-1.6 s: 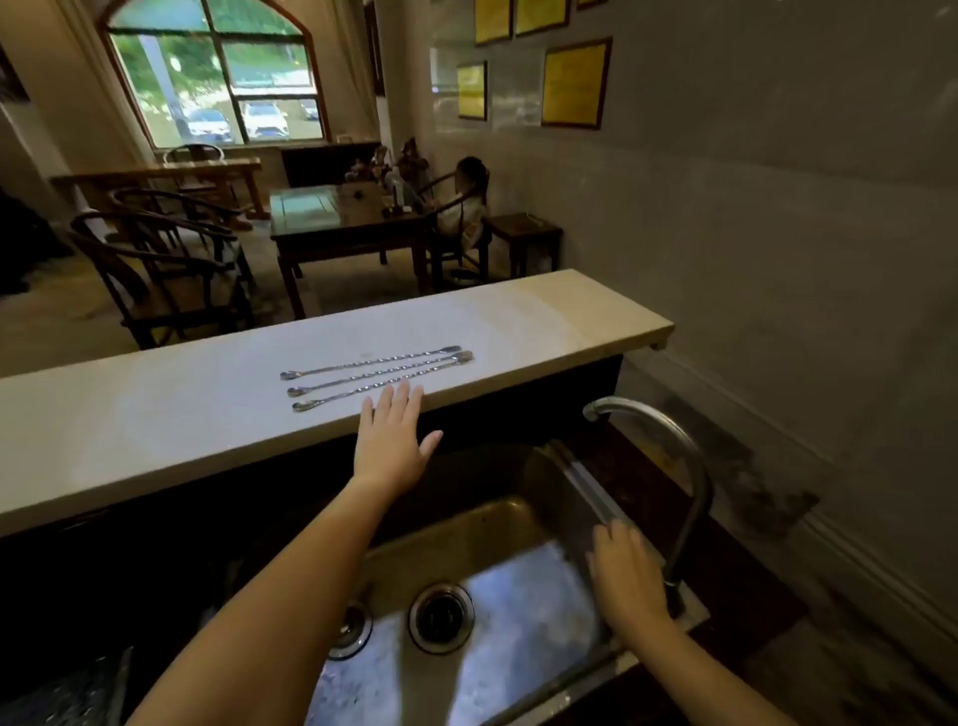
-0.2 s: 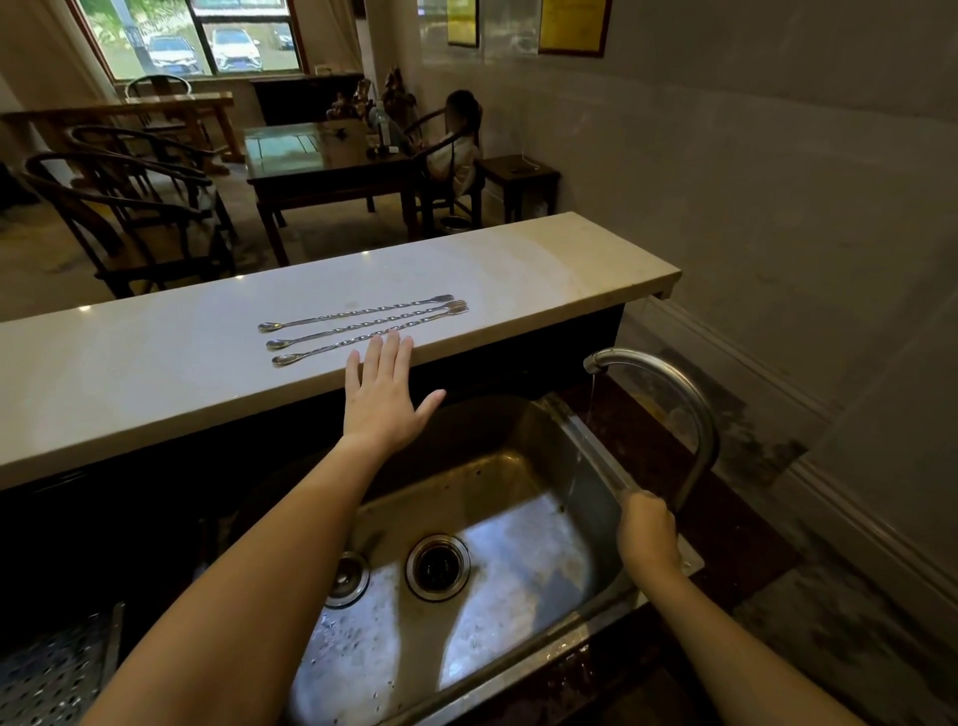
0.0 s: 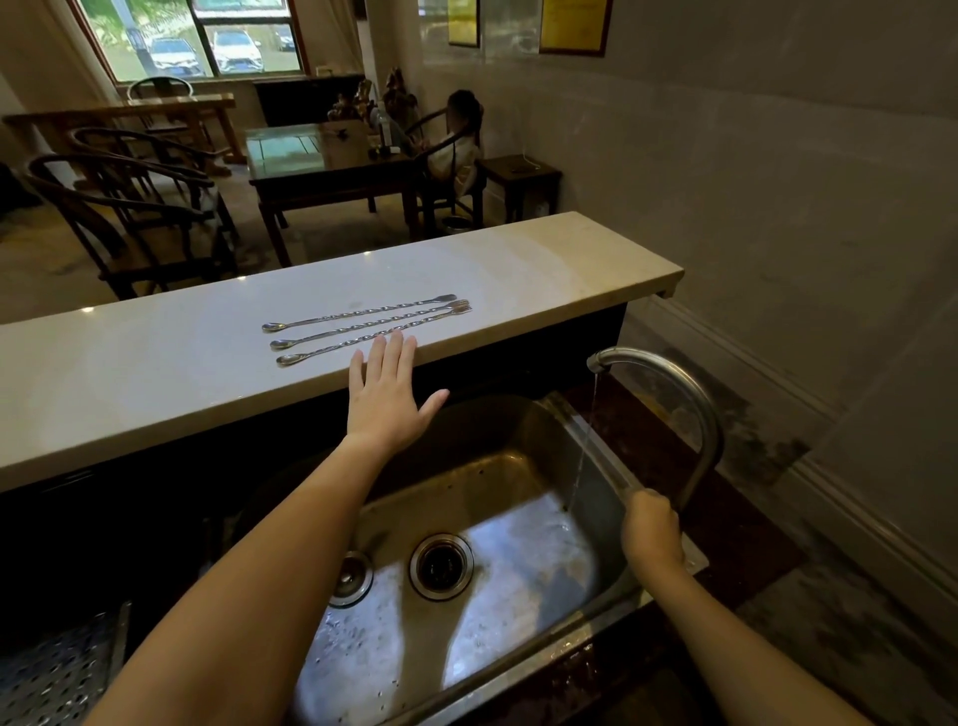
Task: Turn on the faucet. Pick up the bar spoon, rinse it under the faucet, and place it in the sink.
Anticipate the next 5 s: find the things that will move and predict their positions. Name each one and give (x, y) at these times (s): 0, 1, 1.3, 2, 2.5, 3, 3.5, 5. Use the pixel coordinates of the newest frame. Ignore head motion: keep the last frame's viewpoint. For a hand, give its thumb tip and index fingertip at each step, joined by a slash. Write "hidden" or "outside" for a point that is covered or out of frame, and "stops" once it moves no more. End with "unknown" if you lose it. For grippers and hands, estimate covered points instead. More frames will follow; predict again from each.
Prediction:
metal faucet lever: (650, 513) (644, 534) stops
twisted metal bar spoon: (374, 334) (374, 334) (374, 334) (374, 336) (396, 326) (498, 391) (587, 476) (532, 421)
left hand: (442, 385)/(407, 333) (434, 380)/(407, 327) (435, 383)/(406, 327) (436, 384)/(408, 330) (415, 373)/(393, 329) (437, 307)/(447, 305) (586, 388)/(604, 389) (453, 442)/(467, 439)
right hand: (631, 507)/(621, 505) (461, 311)/(451, 297) (439, 309)/(423, 304) (438, 318)/(434, 317) (454, 321)/(454, 324) (553, 449)/(549, 450) (580, 555)/(589, 556) (590, 400)/(585, 402)

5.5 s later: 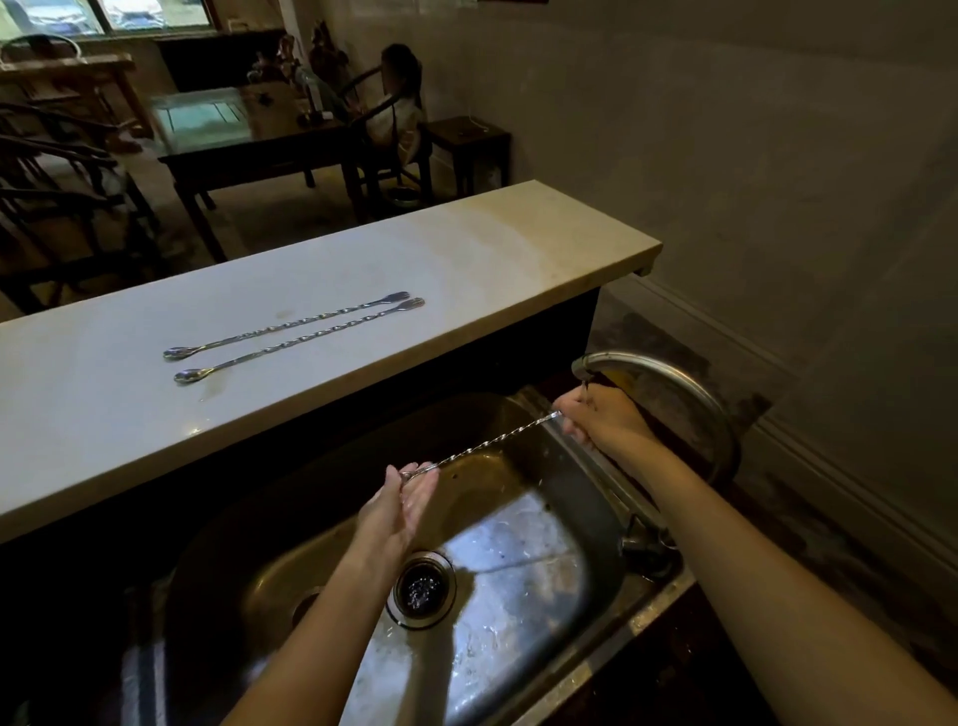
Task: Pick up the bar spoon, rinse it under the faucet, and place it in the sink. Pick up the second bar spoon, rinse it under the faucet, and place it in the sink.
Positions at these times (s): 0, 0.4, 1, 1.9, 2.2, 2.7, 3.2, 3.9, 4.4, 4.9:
twisted metal bar spoon: (494, 440) (514, 463) (573, 477) (538, 522) (532, 533) (520, 540) stops
twisted metal bar spoon: (304, 338) (304, 338) (304, 338) (304, 338) (304, 338) (304, 338) (304, 338) (304, 338) (320, 335) (509, 421)
left hand: (397, 465)/(425, 465) (448, 406)/(466, 411) (580, 396)/(587, 400) (382, 387)/(350, 340) (384, 388)/(350, 340) (388, 395)/(350, 339) (365, 397)/(336, 336) (367, 400)/(339, 335) (370, 398)/(339, 337) (434, 332)/(433, 313)
right hand: (560, 402)/(553, 417) (541, 484)/(531, 491) (569, 507)/(557, 517) (558, 525)/(559, 530) (551, 540)/(548, 536) (515, 545)/(524, 530) (432, 375)/(443, 373) (367, 317)/(351, 310) (394, 325)/(391, 326) (564, 492)/(563, 491)

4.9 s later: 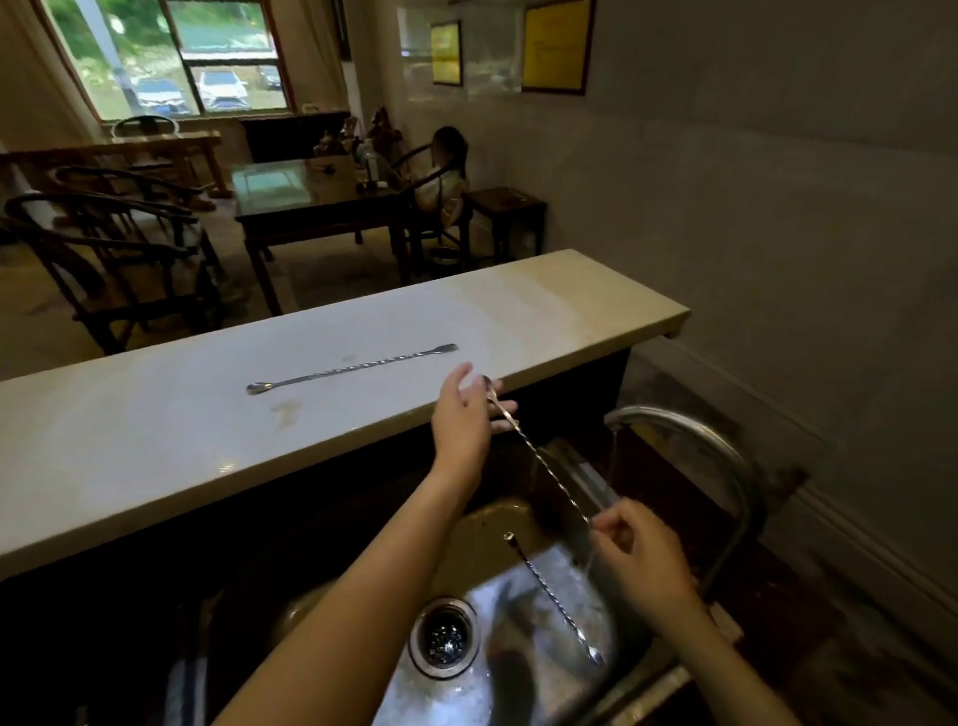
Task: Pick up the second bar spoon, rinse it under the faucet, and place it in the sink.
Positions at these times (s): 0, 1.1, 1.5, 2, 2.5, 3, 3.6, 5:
twisted metal bar spoon: (543, 464) (632, 542) (618, 542) (536, 492) (522, 491) (575, 530) (574, 569) (552, 589)
left hand: (479, 381)/(477, 364) (620, 431)/(638, 455) (600, 423)/(628, 465) (443, 482)/(471, 487) (445, 474)/(467, 479) (438, 399)/(427, 364) (430, 443)/(398, 390) (433, 448)/(396, 380)
right hand: (593, 538)/(592, 536) (642, 623)/(650, 623) (626, 629)/(636, 629) (607, 490)/(605, 493) (584, 490)/(594, 503) (592, 542)/(583, 551) (590, 578)/(591, 583) (440, 354)/(446, 347)

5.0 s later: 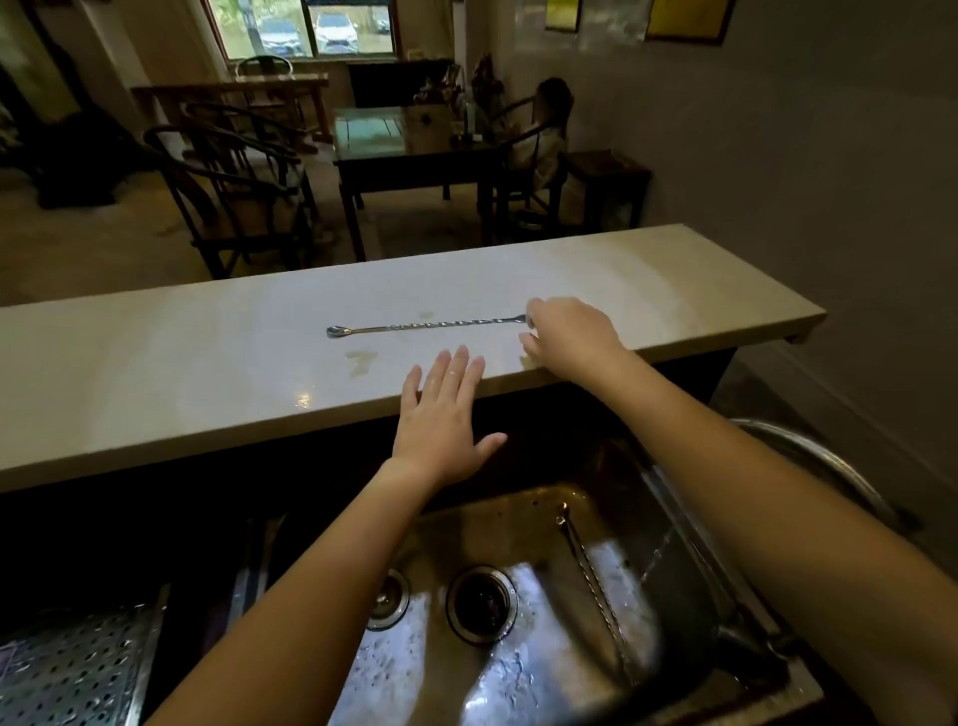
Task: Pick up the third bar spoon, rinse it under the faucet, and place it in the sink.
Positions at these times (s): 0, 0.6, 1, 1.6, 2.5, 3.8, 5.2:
twisted metal bar spoon: (442, 323) (435, 324) (473, 326) (663, 477) (683, 566) (624, 539) (525, 576)
left hand: (505, 423)/(477, 346) (497, 424)/(477, 347) (499, 428)/(480, 349) (623, 369)/(613, 355) (701, 461)/(727, 498) (573, 432)/(602, 457) (510, 512)/(521, 507)
right hand: (528, 325)/(535, 318) (500, 331)/(498, 323) (528, 324)/(518, 332) (684, 562)/(673, 556) (665, 663)/(653, 669) (649, 596)/(640, 604) (608, 599)/(618, 597)

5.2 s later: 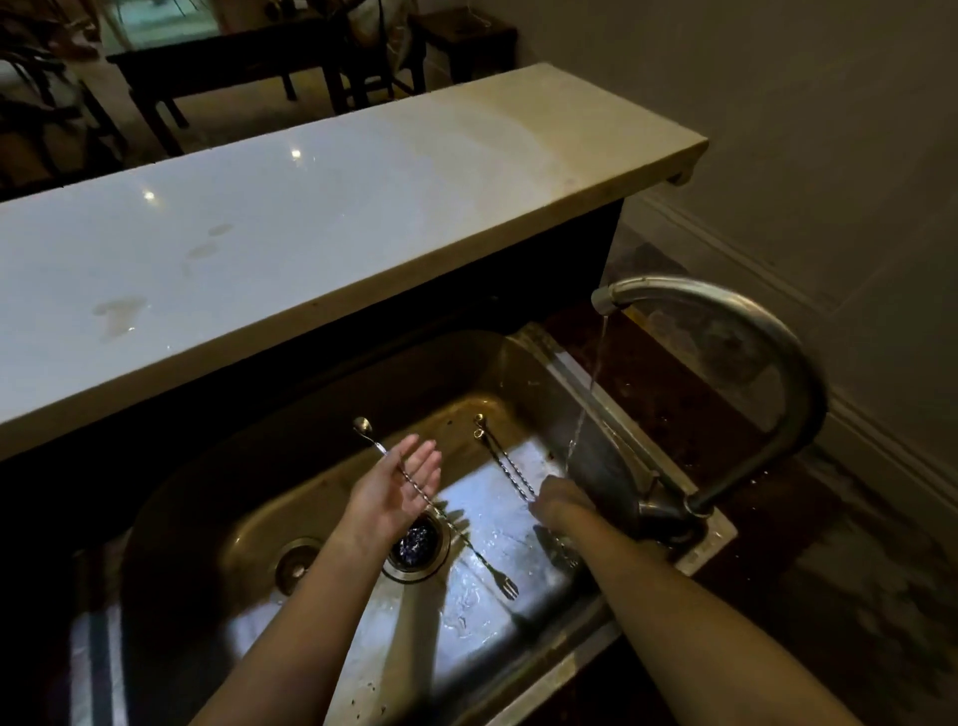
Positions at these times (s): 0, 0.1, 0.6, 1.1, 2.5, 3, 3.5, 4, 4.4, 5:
metal faucet lever: (656, 504) (656, 504) (656, 504) (656, 504) (656, 504) (656, 504) (656, 504) (656, 504) (656, 504) (668, 481)
twisted metal bar spoon: (522, 491) (522, 491) (528, 493) (510, 459) (500, 395) (500, 396) (606, 453) (601, 465) (600, 444) (547, 469)
twisted metal bar spoon: (528, 486) (528, 486) (532, 492) (515, 455) (499, 387) (502, 391) (605, 451) (599, 463) (599, 442) (548, 467)
twisted metal bar spoon: (439, 512) (438, 517) (452, 529) (472, 503) (487, 400) (494, 398) (596, 448) (590, 460) (590, 440) (540, 465)
left hand: (410, 447)/(422, 438) (400, 454)/(417, 446) (410, 471)/(430, 465) (433, 459)/(449, 449) (434, 394)/(439, 379) (461, 368)/(471, 356) (586, 326)/(615, 336) (584, 334)/(604, 340) (596, 376)/(622, 379) (535, 414)/(541, 387)
right hand: (535, 500)/(545, 493) (533, 508)/(542, 494) (544, 503)/(543, 493) (529, 478)/(525, 477) (601, 354)/(587, 388) (545, 430)/(536, 433) (591, 516)/(573, 528) (593, 516)/(570, 535) (594, 491)/(570, 512) (672, 485)/(662, 460)

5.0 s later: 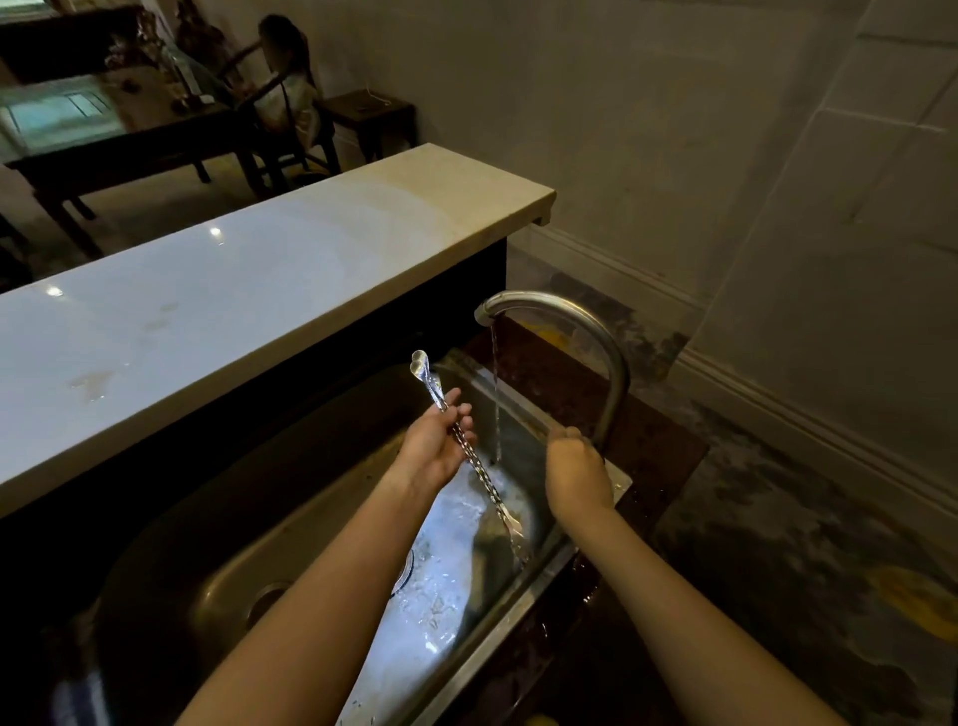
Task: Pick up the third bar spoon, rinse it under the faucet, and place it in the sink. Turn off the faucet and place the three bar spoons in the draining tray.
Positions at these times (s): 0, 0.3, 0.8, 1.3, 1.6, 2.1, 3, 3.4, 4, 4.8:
metal faucet lever: (569, 449) (571, 451) (563, 475) (563, 475) (563, 475) hidden hidden hidden hidden hidden
twisted metal bar spoon: (472, 457) (464, 472) (403, 504) (198, 625) outside outside outside outside outside outside
twisted metal bar spoon: (474, 457) (467, 472) (406, 501) (199, 619) outside outside outside outside outside outside
twisted metal bar spoon: (469, 457) (460, 477) (386, 528) outside outside outside outside outside outside outside
left hand: (456, 415)/(460, 395) (450, 429)/(455, 409) (375, 445)/(387, 421) (178, 574)/(191, 576) outside outside outside outside outside outside
right hand: (568, 449)/(561, 433) (563, 457)/(556, 439) (399, 467)/(397, 496) (180, 621)/(152, 679) outside outside outside outside outside outside

